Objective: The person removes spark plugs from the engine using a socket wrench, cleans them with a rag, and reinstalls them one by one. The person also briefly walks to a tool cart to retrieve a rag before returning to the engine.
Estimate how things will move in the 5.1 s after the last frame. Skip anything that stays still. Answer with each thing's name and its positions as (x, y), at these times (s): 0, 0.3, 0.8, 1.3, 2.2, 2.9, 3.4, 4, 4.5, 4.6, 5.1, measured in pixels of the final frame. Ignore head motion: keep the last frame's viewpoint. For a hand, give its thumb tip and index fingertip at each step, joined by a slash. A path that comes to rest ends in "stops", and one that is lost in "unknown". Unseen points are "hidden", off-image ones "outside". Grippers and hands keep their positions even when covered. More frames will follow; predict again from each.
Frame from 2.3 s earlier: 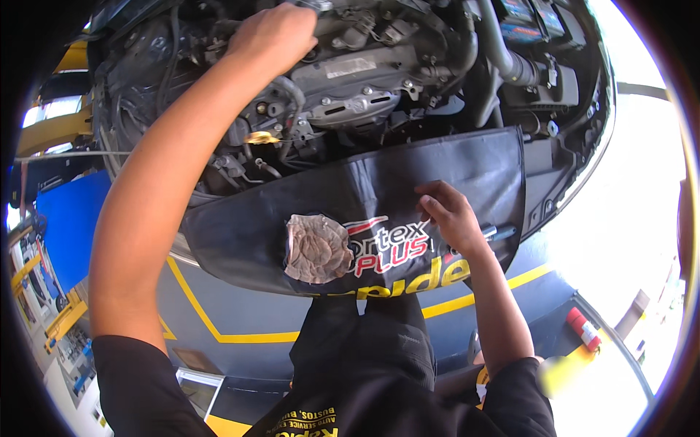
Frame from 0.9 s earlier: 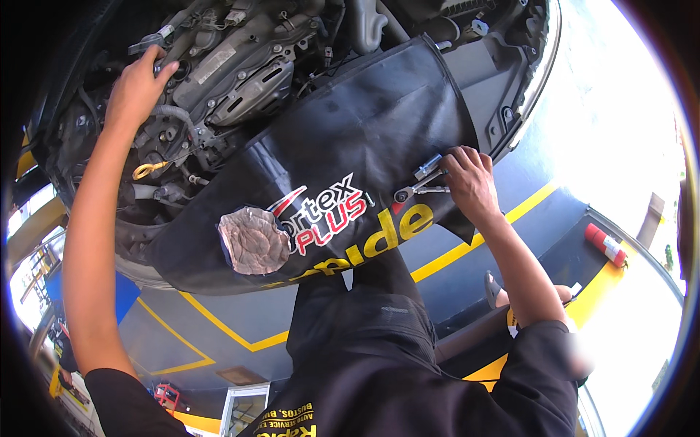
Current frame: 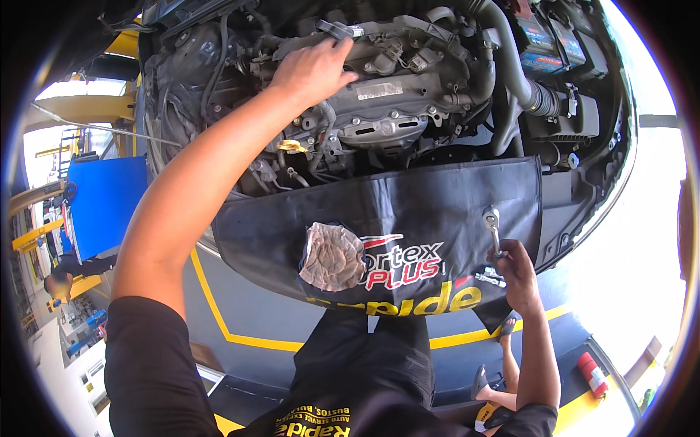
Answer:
ratchet wrench with blue handle: (495, 237) (474, 229) (463, 202) (402, 75) stops
left hand: (345, 65)/(339, 52) (347, 68)/(342, 54) (345, 68)/(343, 59) (350, 67)/(358, 56) (357, 64)/(356, 50) (363, 64)/(364, 50) (350, 70)/(352, 57) (353, 64)/(354, 51) (344, 69)/(340, 61) (352, 66)/(349, 54) (347, 64)/(349, 59)
right hand: (499, 260)/(496, 249) (485, 252)/(480, 242) (466, 215)/(461, 214) (396, 72)/(410, 77) (395, 64)/(411, 91) (396, 68)/(412, 93) (392, 69)/(408, 94) (392, 69)/(408, 94) (385, 67)/(405, 91) (386, 68)/(405, 91) (394, 70)/(409, 95)

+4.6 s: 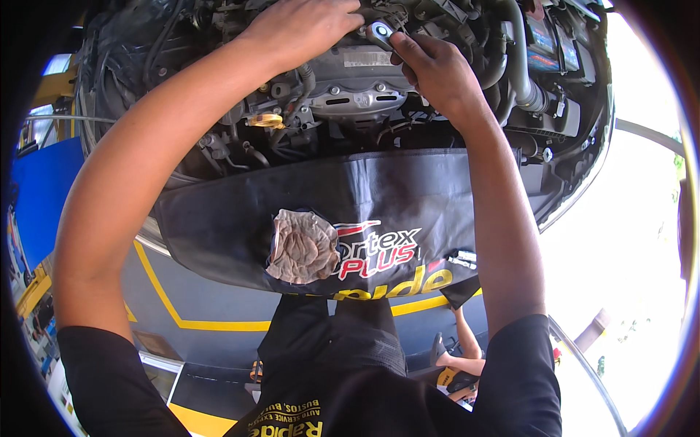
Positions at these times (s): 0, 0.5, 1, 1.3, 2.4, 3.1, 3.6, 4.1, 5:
ratchet wrench with blue handle: (402, 48) (404, 52) (398, 170) (409, 174) (407, 173) (408, 171) (408, 170) (409, 171) (405, 167)
left hand: (346, 27)/(344, 13) (342, 23)/(344, 17) (332, 21)/(333, 17) (325, 39)/(334, 32) (332, 41)/(336, 28) (330, 25)/(325, 20) (326, 30)/(335, 24) (334, 43)/(334, 37) (331, 35)/(334, 29)
right hand: (393, 36)/(401, 64) (400, 40)/(405, 69) (395, 148)/(396, 176) (408, 153)/(399, 180) (408, 152)/(397, 179) unknown

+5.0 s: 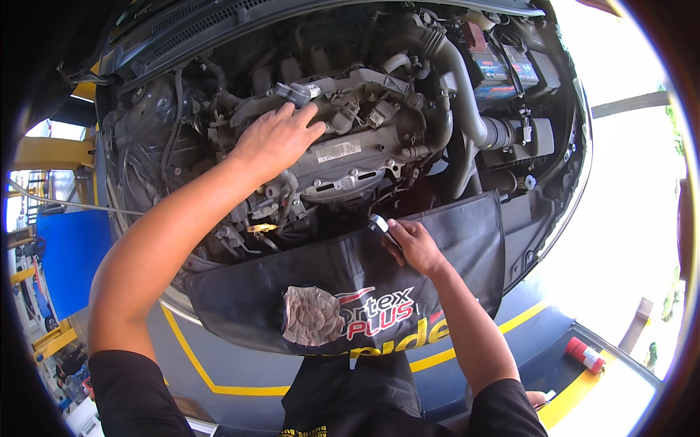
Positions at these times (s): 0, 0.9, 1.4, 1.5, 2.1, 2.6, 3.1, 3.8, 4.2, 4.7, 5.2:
ratchet wrench with blue handle: (390, 235) (388, 234) (380, 206) (353, 153) (341, 111) (351, 143) (354, 140) (363, 133) (353, 114) (359, 141) (351, 101)
long extension bar with spark plug socket: hidden hidden hidden (297, 131) (311, 120) hidden hidden hidden hidden hidden hidden
left hand: (302, 137)/(304, 130) (290, 137)/(286, 131) (290, 136)/(292, 126) (289, 134)/(289, 118) (312, 130)/(303, 118) (312, 136)/(304, 115) (312, 137)/(305, 114) (310, 136)/(299, 119) (309, 134)/(296, 124) (294, 131)/(301, 109) (305, 130)/(293, 123)
right hand: (388, 218)/(386, 245) (385, 217)/(383, 243) (375, 188)/(373, 214) (342, 152)/(353, 151) (334, 118)/(324, 122) (319, 120)/(327, 140) (318, 128)/(324, 139) (316, 138)/(326, 129) (312, 133)/(319, 111) (304, 134)/(323, 120) (314, 128)/(308, 106)

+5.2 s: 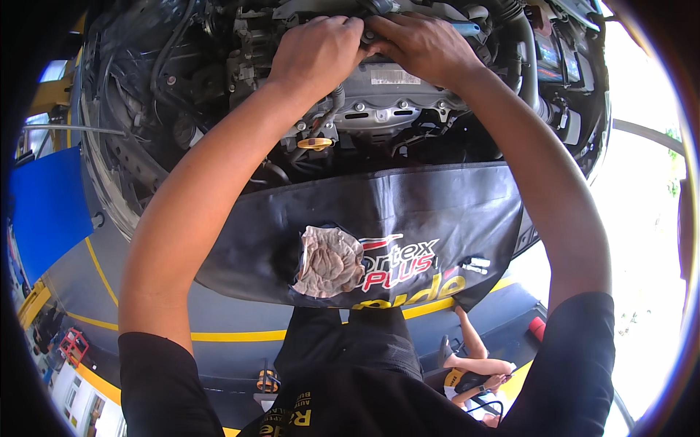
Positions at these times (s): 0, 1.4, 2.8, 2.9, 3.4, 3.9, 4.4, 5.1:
ratchet wrench with blue handle: (424, 31) hidden (470, 38) (454, 48) (417, 75) (406, 83) (405, 88) (400, 60)
long extension bar with spark plug socket: hidden (533, 87) (400, 22) (377, 34) (346, 46) (348, 47) (349, 46) (455, 144)
left hand: (361, 46)/(348, 34) (511, 57)/(501, 24) (427, 151)/(415, 120) (479, 192)/(471, 163) (461, 90)/(465, 83) (408, 89)/(434, 80) (424, 93)/(441, 100) (412, 110)/(426, 122)

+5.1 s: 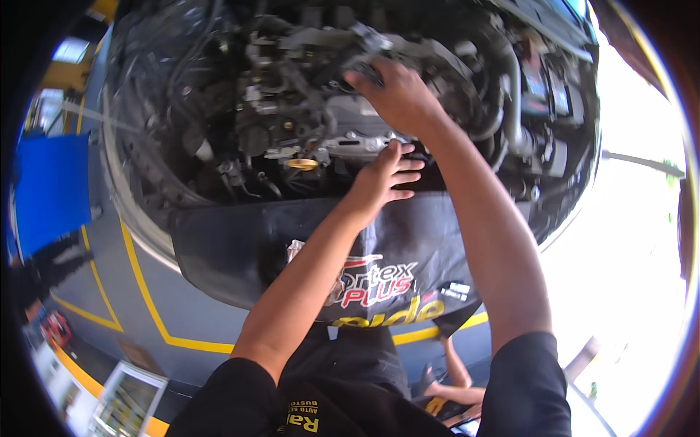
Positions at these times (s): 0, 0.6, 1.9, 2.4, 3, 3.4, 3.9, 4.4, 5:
ratchet wrench with blue handle: (388, 93) (519, 257) hidden hidden hidden hidden hidden (471, 247) (469, 244)
long extension bar with spark plug socket: (420, 166) (468, 246) (413, 259) stops
black ignition coil: (362, 48) (362, 48) (358, 49) (376, 38) (373, 58) (353, 76) (358, 78) (348, 68) (334, 69)
left hand: (397, 140)/(412, 151) (409, 269)/(412, 249) (324, 88)/(313, 70) (354, 74)/(341, 60) (342, 72)/(335, 54) (319, 82)/(315, 71) (334, 67)/(331, 65) (344, 78)/(331, 57) (332, 69)/(322, 46)
right hand: (344, 71)/(370, 64) (519, 219)/(502, 236) (356, 49)/(379, 39) (360, 47)/(391, 33) (352, 71)/(382, 42) (355, 88)/(356, 67) (364, 93)/(357, 68) (481, 271)/(483, 259) (462, 297)/(467, 283)

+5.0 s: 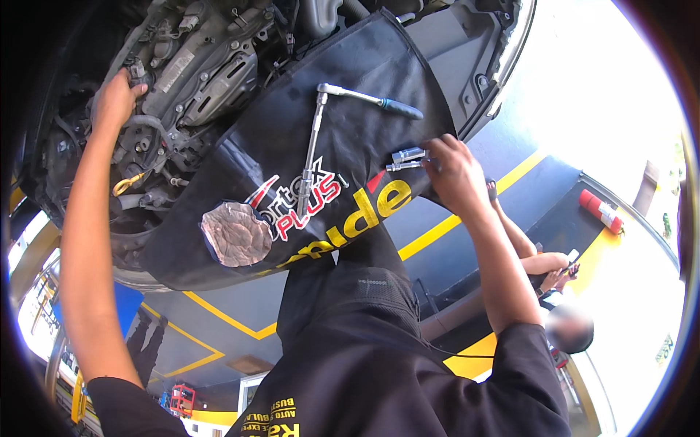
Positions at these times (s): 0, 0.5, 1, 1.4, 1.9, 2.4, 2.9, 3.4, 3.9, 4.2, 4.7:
left hand: (143, 81)/(129, 76) (358, 192)/(360, 186) (254, 186)/(255, 165) (228, 235)/(215, 226) (237, 230)/(227, 224) (235, 230)/(227, 226) (235, 231)/(228, 226) (235, 231)/(228, 226) (234, 232)/(228, 228) (231, 233)/(226, 228) (227, 234)/(222, 228)
right hand: (428, 163)/(424, 144) (414, 172)/(407, 152) (270, 186)/(262, 172) (142, 83)/(139, 77) (152, 80)/(150, 74) (150, 83)/(146, 75) (148, 85)/(146, 75) (153, 83)/(140, 77) (145, 88)/(137, 81) (143, 90)/(142, 79) (138, 96)/(141, 89)

